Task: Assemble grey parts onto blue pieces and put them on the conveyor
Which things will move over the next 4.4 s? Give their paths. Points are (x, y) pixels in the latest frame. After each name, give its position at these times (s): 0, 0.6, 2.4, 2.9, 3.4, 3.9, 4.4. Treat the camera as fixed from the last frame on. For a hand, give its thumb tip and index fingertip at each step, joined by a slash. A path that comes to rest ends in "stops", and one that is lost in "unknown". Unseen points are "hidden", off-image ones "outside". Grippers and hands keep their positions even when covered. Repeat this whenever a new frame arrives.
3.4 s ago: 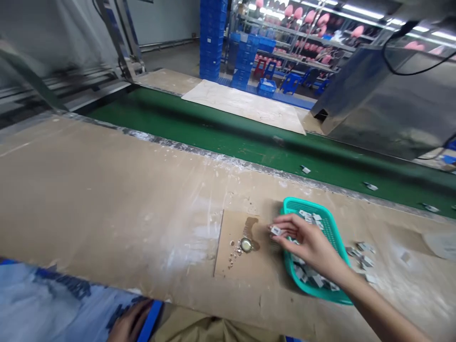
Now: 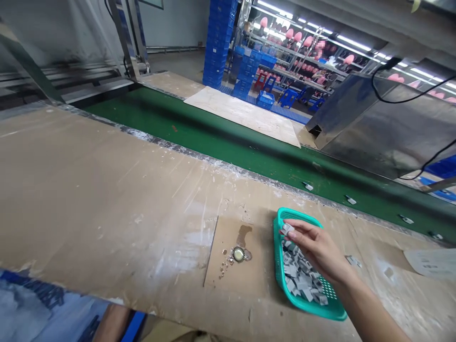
small grey plastic part: (286, 229) (207, 265) (291, 176) (306, 185) stops
dark blue plastic piece: hidden hidden (290, 176) (304, 186) stops
small grey plastic part: hidden hidden hidden hidden (297, 234) (257, 247) (233, 256)
right hand: (289, 231)/(283, 223) (246, 257)/(237, 254) (295, 174)/(298, 172) (291, 250)/(282, 240) (299, 232)/(291, 230) (263, 250)/(259, 240) (248, 257)/(240, 252)

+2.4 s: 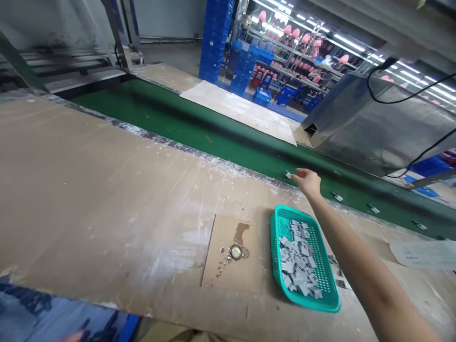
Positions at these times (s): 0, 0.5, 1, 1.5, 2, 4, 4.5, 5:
small grey plastic part: (289, 175) (307, 184) stops
dark blue plastic piece: (288, 175) (306, 186) (306, 186) (306, 186) (306, 186) hidden hidden hidden
small grey plastic part: hidden hidden (296, 233) (256, 247) (232, 257) (306, 184) stops
dark blue plastic piece: hidden hidden hidden hidden outside (305, 182) stops
small grey plastic part: hidden hidden hidden hidden hidden (287, 241) (274, 250) (240, 254)
dark blue plastic piece: hidden hidden hidden hidden hidden hidden outside (163, 337)
right hand: (291, 173)/(294, 170) (286, 247)/(278, 238) (295, 231)/(287, 228) (260, 248)/(256, 238) (245, 256)/(238, 251) (287, 241)/(278, 238) (274, 251)/(269, 243) (244, 259)/(237, 246)

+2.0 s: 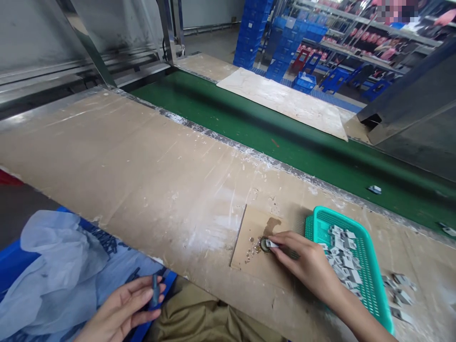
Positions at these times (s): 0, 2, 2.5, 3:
small grey plastic part: (270, 243) (371, 181) stops
dark blue plastic piece: (155, 290) (369, 179) stops
small grey plastic part: hidden (327, 243) (315, 248) (273, 244)
dark blue plastic piece: hidden hidden (138, 282) (200, 295)
right hand: (277, 248)/(269, 241) (326, 244)/(314, 238) (313, 250)/(306, 240) (275, 250)/(268, 236)

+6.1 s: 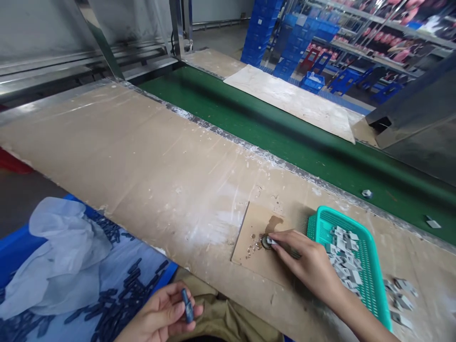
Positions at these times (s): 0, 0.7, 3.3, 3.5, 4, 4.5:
small grey plastic part: (271, 240) (280, 257) (377, 193) stops
small grey plastic part: hidden hidden (321, 244) (283, 240) (270, 242) (278, 261)
dark blue plastic piece: hidden hidden hidden (197, 281) (236, 264) (263, 261)
right hand: (278, 244)/(267, 238) (285, 266)/(283, 255) (316, 247)/(312, 233) (284, 244)/(276, 236) (277, 245)/(269, 240) (281, 270)/(286, 263)

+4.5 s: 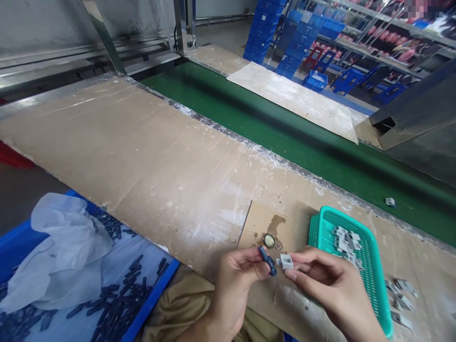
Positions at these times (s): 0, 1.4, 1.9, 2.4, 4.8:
small grey plastic part: (286, 261) (397, 193) stops
dark blue plastic piece: (268, 260) (395, 191) (395, 191) (395, 191) hidden
small grey plastic part: hidden hidden (359, 235) (291, 241) (391, 188)
right hand: (286, 270)/(290, 263) (345, 235)/(338, 228) (348, 233)/(349, 235) (292, 244)/(282, 231) (335, 278)/(332, 274)

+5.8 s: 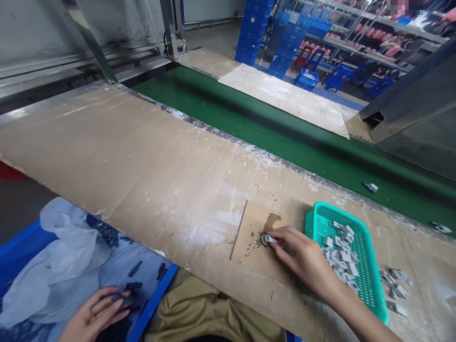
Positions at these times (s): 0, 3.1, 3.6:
small grey plastic part: (269, 238) (367, 190) (367, 190)
dark blue plastic piece: hidden (179, 305) (247, 273)
right hand: (277, 243)/(268, 238) (282, 254)/(271, 244) (278, 246)/(272, 238)

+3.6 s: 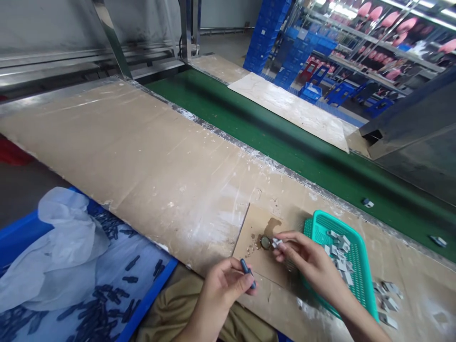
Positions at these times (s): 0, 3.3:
small grey plastic part: (277, 243) (365, 203)
dark blue plastic piece: (248, 273) (362, 202)
left hand: (254, 276)/(251, 275) (207, 294)/(206, 290)

